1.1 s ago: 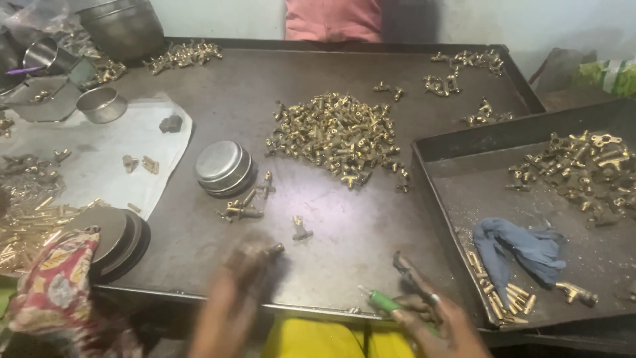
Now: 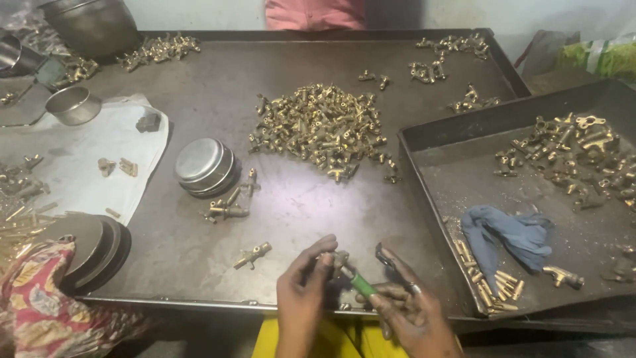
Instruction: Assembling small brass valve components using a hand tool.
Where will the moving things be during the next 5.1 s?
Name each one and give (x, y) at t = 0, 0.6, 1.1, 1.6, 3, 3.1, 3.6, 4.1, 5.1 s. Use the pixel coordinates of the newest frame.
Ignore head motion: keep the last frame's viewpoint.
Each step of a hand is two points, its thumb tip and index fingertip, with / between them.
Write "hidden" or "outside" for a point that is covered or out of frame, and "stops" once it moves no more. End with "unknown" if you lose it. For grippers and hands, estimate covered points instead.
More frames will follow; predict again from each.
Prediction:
green-handled hand tool: (364, 286) (375, 302) (363, 303) (372, 344) (354, 332) (360, 329) (344, 324) (358, 311) (361, 310)
brass valve body: (337, 262) (330, 283) (331, 295) (341, 335) (316, 308) (314, 307) (314, 297) (327, 285) (300, 275)
small brass valve spindle: hidden hidden (339, 279) (375, 299) (337, 269) (338, 273) hidden hidden (337, 292)
left hand: (329, 258)/(334, 245) (333, 278)/(325, 248) (331, 304)/(335, 282) (367, 324)/(370, 320) (344, 290)/(340, 282) (345, 292)/(335, 281) (291, 268)/(307, 253) (317, 283)/(321, 261) (296, 278)/(291, 249)
right hand: (374, 297)/(386, 252) (369, 312)/(378, 262) (376, 316)/(397, 264) (372, 315)/(383, 252) (362, 319)/(379, 262) (363, 317)/(385, 260) (353, 333)/(369, 271) (367, 320)/(381, 266) (375, 319)/(385, 270)

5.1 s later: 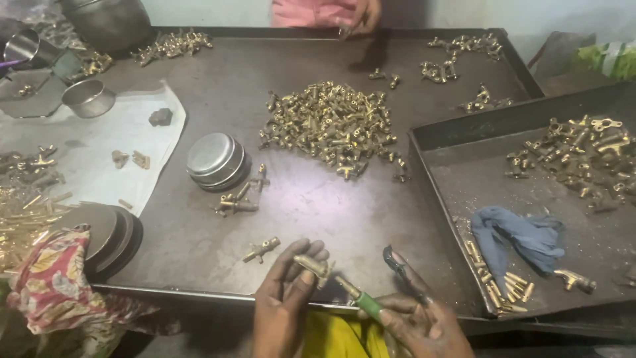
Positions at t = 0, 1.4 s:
green-handled hand tool: (372, 306) (419, 277)
left hand: (309, 271)/(303, 243) (318, 186)/(319, 170)
right hand: (386, 315)/(395, 267) (416, 283)/(430, 237)

